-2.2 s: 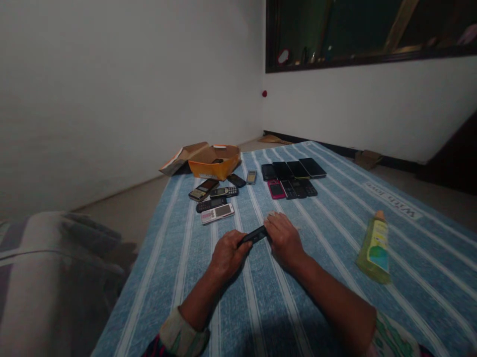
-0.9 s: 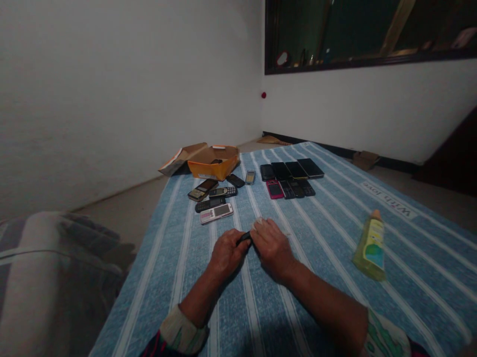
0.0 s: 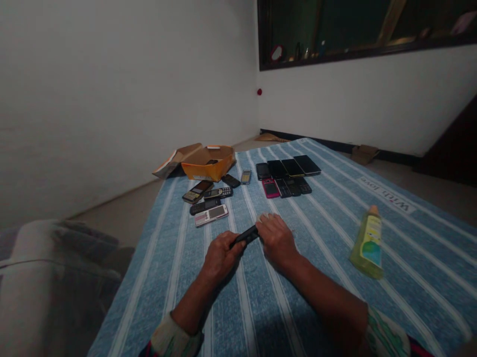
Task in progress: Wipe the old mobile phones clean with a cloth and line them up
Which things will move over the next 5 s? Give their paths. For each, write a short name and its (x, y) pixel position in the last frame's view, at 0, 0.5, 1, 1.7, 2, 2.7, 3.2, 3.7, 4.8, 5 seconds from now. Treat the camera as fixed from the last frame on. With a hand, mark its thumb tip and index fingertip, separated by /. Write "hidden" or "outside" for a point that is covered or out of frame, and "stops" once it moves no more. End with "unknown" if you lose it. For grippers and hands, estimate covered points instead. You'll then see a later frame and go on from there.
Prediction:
black mobile phone: (247, 235) (255, 228) (256, 218) (251, 226) (251, 227) (248, 229) (247, 229) (249, 228) (244, 232) (249, 228)
small whitish cloth: (263, 225) (267, 226) (269, 217) (261, 226) (259, 224) (255, 224) (254, 224) (255, 223) (250, 230) (255, 225)
left hand: (243, 242)/(244, 249) (256, 231)/(255, 238) (261, 222)/(263, 224) (255, 233)/(258, 226) (254, 233)/(258, 226) (254, 233)/(258, 225) (253, 233)/(258, 226) (254, 233)/(258, 226) (253, 232)/(257, 228) (255, 231)/(259, 224)
right hand: (263, 230)/(253, 224) (272, 226)/(259, 219) (273, 222)/(259, 210) (267, 228)/(252, 217) (266, 229)/(250, 218) (262, 230)/(248, 222) (260, 231)/(246, 221) (263, 228)/(249, 219) (259, 235)/(243, 223) (261, 228)/(248, 218)

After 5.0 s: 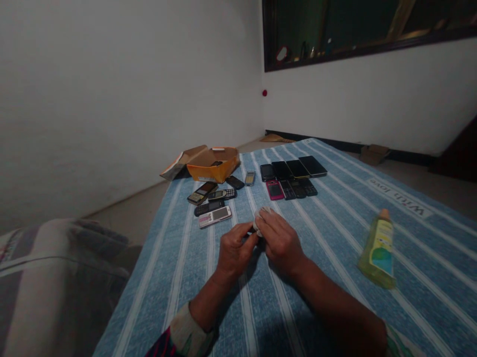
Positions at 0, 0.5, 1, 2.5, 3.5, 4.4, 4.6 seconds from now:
black mobile phone: (252, 230) (252, 230) (252, 228) (251, 235) (249, 239) stops
small whitish cloth: (257, 227) (256, 225) (261, 225) (269, 234) (258, 235) (255, 240) (250, 238)
left hand: (258, 233)/(262, 227) (257, 234)/(261, 227) (257, 233)/(257, 223) (247, 244)/(246, 242) stops
right hand: (264, 231)/(251, 220) (263, 231)/(252, 220) (270, 230)/(254, 215) (273, 229)/(265, 223) (263, 238)/(255, 228) (262, 239)/(252, 229) (256, 242)/(247, 232)

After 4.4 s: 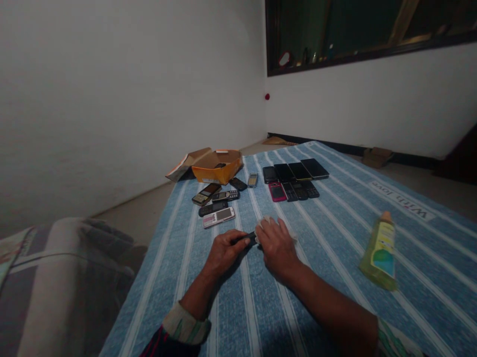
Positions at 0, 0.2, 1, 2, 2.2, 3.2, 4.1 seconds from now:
black mobile phone: (252, 239) (250, 241) (257, 237) (256, 239) (255, 239) (255, 237) (266, 232)
small whitish cloth: (258, 240) (253, 238) (270, 230) (270, 236) (272, 239) (268, 239) (257, 248)
left hand: (251, 241)/(252, 242) (251, 241)/(251, 242) (251, 242)/(254, 241) (254, 242)/(256, 241) (254, 242)/(256, 240) (253, 242)/(255, 240) (257, 244)/(262, 243)
right hand: (264, 240)/(255, 230) (259, 242)/(250, 233) (278, 233)/(266, 226) (274, 232)/(266, 235) (271, 232)/(267, 232) (277, 235)/(266, 237) (262, 243)/(252, 243)

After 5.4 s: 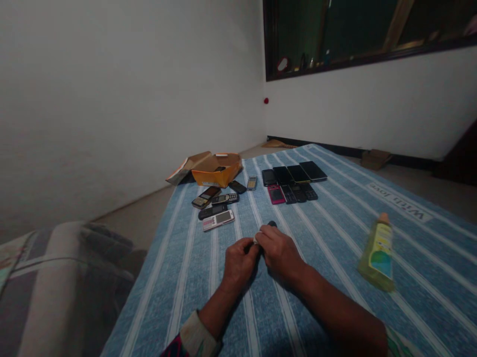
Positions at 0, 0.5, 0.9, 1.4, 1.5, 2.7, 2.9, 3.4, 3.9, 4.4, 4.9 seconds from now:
black mobile phone: (265, 232) (262, 242) (263, 239) (260, 243) (263, 241) (261, 236) (260, 236) (259, 237) (259, 232) (257, 233) (246, 235)
small whitish cloth: (257, 240) (259, 238) (260, 236) hidden hidden (280, 229) (276, 231) (274, 234) (274, 242) (272, 233) (258, 237)
left hand: (258, 245)/(260, 250) (261, 245)/(263, 245) (259, 245)/(263, 245) (261, 246)/(262, 245) (261, 246)/(262, 246) (261, 244)/(263, 246) (260, 243)/(263, 244) (258, 241)/(262, 238) (254, 236)/(259, 231) (257, 239)/(260, 240) (246, 240)/(245, 230)
right hand: (262, 242)/(256, 248) (273, 232)/(267, 236) (263, 241)/(258, 245) (269, 237)/(263, 241) (273, 233)/(265, 237) (276, 222)/(271, 218) (277, 229)/(267, 223) (276, 233)/(263, 226) (271, 238)/(262, 231) (275, 235)/(261, 224) (268, 242)/(251, 232)

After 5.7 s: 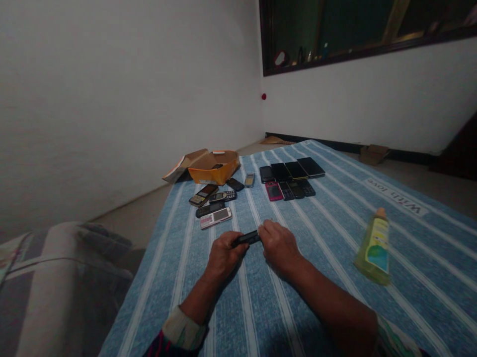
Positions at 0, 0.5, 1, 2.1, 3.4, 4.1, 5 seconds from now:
black mobile phone: (248, 238) (247, 238) (253, 236) (257, 235) (258, 235) (255, 224) (253, 229)
small whitish cloth: (251, 234) (261, 231) (270, 228) (270, 223) (275, 223) (275, 232) (269, 234)
left hand: (245, 245)/(246, 241) (245, 246)/(246, 244) (247, 244)/(248, 246) (254, 239)/(254, 248) (254, 241)/(253, 248) (250, 232)/(252, 234) (253, 238)/(257, 231)
right hand: (267, 233)/(260, 236) (264, 234)/(258, 237) (277, 231)/(267, 231) (278, 230)/(264, 224) (279, 228)/(267, 222) (274, 230)/(266, 227) (270, 232)/(258, 222)

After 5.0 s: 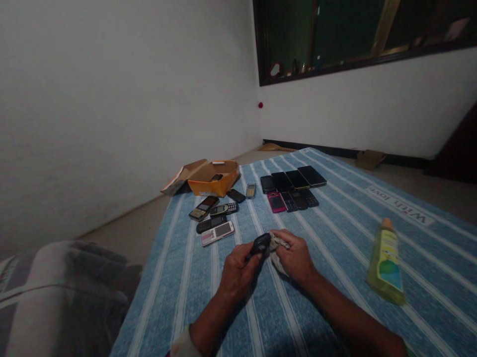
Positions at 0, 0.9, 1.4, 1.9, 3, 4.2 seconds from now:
black mobile phone: (260, 245) (257, 249) (253, 248) (249, 257) (259, 252) hidden
small whitish cloth: (277, 251) (269, 246) (266, 245) (257, 252) (270, 244) (272, 255)
left hand: (260, 255)/(264, 248) (260, 255)/(263, 249) (263, 253)/(262, 246) (251, 263)/(253, 263) (259, 254)/(258, 259) unknown
right hand: (278, 249)/(265, 238) (276, 250)/(258, 238) (275, 252)/(257, 238) (265, 256)/(255, 251) (277, 247)/(263, 244) (268, 252)/(264, 243)

